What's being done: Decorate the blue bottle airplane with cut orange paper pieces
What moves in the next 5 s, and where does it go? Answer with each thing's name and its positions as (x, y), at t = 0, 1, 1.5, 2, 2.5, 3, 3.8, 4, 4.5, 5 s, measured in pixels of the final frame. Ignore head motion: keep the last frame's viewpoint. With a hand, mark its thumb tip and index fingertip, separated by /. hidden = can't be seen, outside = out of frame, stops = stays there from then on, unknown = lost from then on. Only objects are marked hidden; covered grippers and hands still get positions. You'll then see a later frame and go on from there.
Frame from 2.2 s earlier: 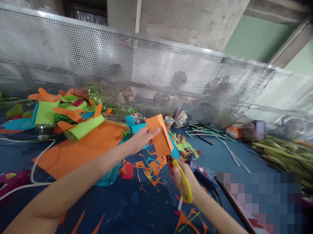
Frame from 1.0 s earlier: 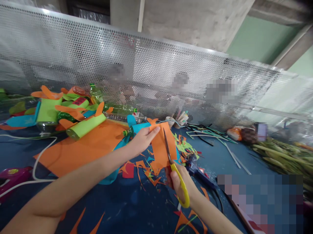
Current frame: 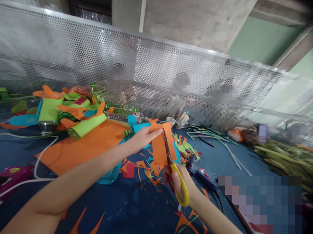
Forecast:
wide orange paper strip: (162, 149) (165, 154) (165, 154) (139, 166) (141, 168) (152, 173) (167, 201) (168, 196) (161, 187) (155, 185)
scissors with yellow and red handles: (173, 166) (176, 164) (176, 163) (173, 159) (166, 163) (163, 165) (167, 161) stops
white marker pen: hidden hidden hidden (155, 140) (155, 140) (155, 140) (155, 140) (155, 140) (156, 139) (167, 133)
narrow orange paper offcut: hidden (174, 136) (171, 137) (163, 146) stops
right hand: (170, 169)/(169, 179) (172, 166)/(167, 167) (172, 162)/(171, 176) (167, 157)/(171, 170) (166, 166)/(173, 169) (167, 167)/(168, 164) (182, 158)/(181, 159) (179, 158)/(177, 158) (160, 139)/(158, 138) (169, 133)/(167, 134)

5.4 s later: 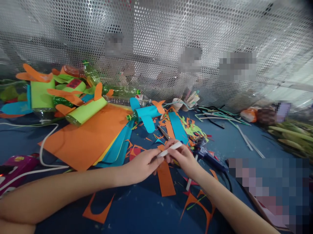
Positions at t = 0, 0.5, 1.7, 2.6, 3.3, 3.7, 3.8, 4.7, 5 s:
wide orange paper strip: (165, 174) (165, 174) (165, 174) (165, 174) (167, 172) (161, 156) (159, 156) (156, 171) (159, 176)
white marker pen: (170, 150) (172, 155) (177, 162) (185, 142) (170, 150) (171, 148) (167, 151) (163, 163) (169, 153)
left hand: (165, 158)/(166, 164) (166, 161)/(172, 167) (170, 170)/(163, 178) (151, 181)/(160, 175) (142, 156)/(154, 148) (134, 141)/(137, 141) (132, 138)/(134, 140) (144, 128)/(136, 124) (158, 172)/(153, 168)
right hand: (166, 149)/(166, 150) (164, 152)/(169, 157) (165, 163)/(172, 167) (181, 138)/(180, 144) (163, 153)/(164, 153) (166, 153)/(165, 150) (164, 156)/(161, 152) (159, 166)/(153, 165) (164, 154)/(163, 153)

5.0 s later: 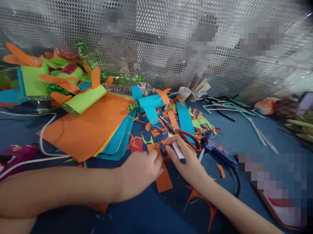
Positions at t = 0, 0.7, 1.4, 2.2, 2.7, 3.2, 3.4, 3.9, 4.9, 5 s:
wide orange paper strip: (161, 170) (159, 168) (158, 170) (154, 165) (166, 133) (194, 56) (171, 71) (179, 83) (192, 96) (193, 97)
white marker pen: (177, 149) (168, 149) (173, 150) (183, 174) stops
blue bottle airplane: (150, 103) (150, 103) (150, 103) (151, 104) (151, 99) (161, 119) (162, 124) (166, 129) (166, 133) (166, 133)
left hand: (161, 166)/(155, 161) (163, 201)/(160, 177) (157, 145)/(155, 144) (143, 113)/(142, 108) (138, 95)/(136, 89) (170, 86)/(167, 66) (173, 91)/(166, 50) (185, 101)/(183, 73) (201, 95)/(189, 88) (199, 94)/(188, 87)
right hand: (168, 147)/(167, 147) (165, 146)/(173, 154) (178, 149)/(165, 142) (163, 155)/(163, 152) (177, 133)/(176, 128) (211, 52)/(202, 48) (187, 68)/(177, 69) (192, 80)/(188, 81) (196, 90)/(193, 82) (199, 90)/(200, 82)

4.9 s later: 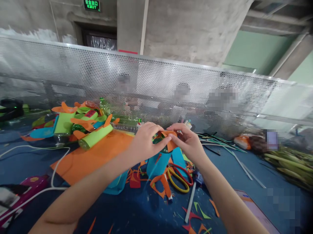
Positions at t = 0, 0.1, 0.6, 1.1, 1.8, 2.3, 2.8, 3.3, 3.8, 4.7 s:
wide orange paper strip: (169, 138) (170, 139) (170, 147) (169, 149) (165, 150) (164, 152) (164, 151) (164, 153) (166, 151) (164, 147)
left hand: (171, 139)/(166, 134) (170, 138)/(166, 134) (168, 140)/(169, 136) (166, 143)/(169, 140) (164, 142)/(165, 142) (162, 143)/(163, 142) (163, 143)/(161, 143) (163, 144)/(163, 144) (164, 143)/(163, 144) (160, 146)/(163, 141)
right hand: (170, 135)/(168, 131) (171, 135)/(171, 131) (173, 142)/(172, 138) (174, 141)/(170, 139) (170, 143)/(168, 139) (168, 146)/(163, 139) (170, 146)/(173, 138) (168, 147)/(165, 145) (173, 144)/(170, 143) (169, 149)/(170, 147)

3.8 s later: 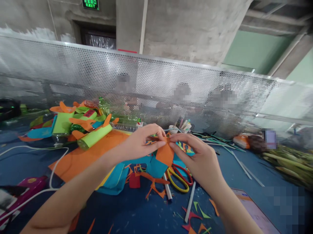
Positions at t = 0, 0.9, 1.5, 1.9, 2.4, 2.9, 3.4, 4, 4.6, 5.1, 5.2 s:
wide orange paper strip: (166, 151) (164, 147) (164, 146) (162, 144) (160, 142) (160, 139) (161, 138) (160, 138) (161, 141) (160, 138) (158, 139)
blue bottle airplane: (157, 166) (158, 166) (158, 167) (158, 165) (157, 165) (157, 164) (159, 163) (158, 162) (157, 163) (155, 161) (155, 159)
left hand: (164, 143)/(163, 144) (160, 145)/(163, 141) (160, 146)/(163, 145) (158, 142)/(160, 142) (157, 143)/(159, 141) (159, 144)/(159, 141) (160, 143)/(159, 139) (159, 143)/(158, 140) (158, 139)/(159, 142) (159, 137)/(159, 127) (151, 133)/(156, 125)
right hand: (173, 144)/(170, 142) (169, 148)/(169, 147) (168, 149)/(169, 149) (170, 146)/(167, 145) (164, 153)/(163, 144) (167, 152)/(162, 144) (170, 150)/(165, 142) (168, 148)/(164, 141) (169, 150)/(163, 143) (164, 147)/(161, 137) (166, 145)/(162, 139)

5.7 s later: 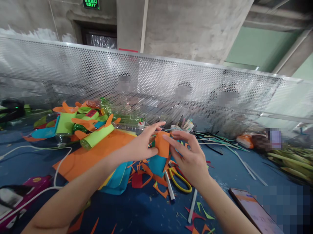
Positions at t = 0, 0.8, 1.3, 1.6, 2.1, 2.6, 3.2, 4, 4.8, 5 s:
wide orange paper strip: (162, 143) (190, 135) (155, 188) (158, 205) (157, 203) stops
white marker pen: (170, 187) (170, 187) (170, 187) (167, 185) (169, 189) (169, 186) (169, 191) (168, 195) (170, 193) (172, 192)
blue bottle airplane: (158, 162) (151, 134) (144, 138) (143, 141) (147, 144) stops
left hand: (156, 149)/(166, 124) (154, 132)/(155, 106) (145, 145)/(149, 137) (143, 158)/(153, 156) outside/(159, 206) outside/(160, 210) outside/(159, 208) stops
right hand: (173, 145)/(163, 137) (193, 132)/(190, 130) (155, 182)/(158, 182) (162, 179)/(165, 177) (168, 184)/(168, 186) (166, 187)/(162, 190) (162, 189)/(168, 195) (160, 194)/(165, 201) (162, 195)/(168, 200) (164, 192)/(170, 197)

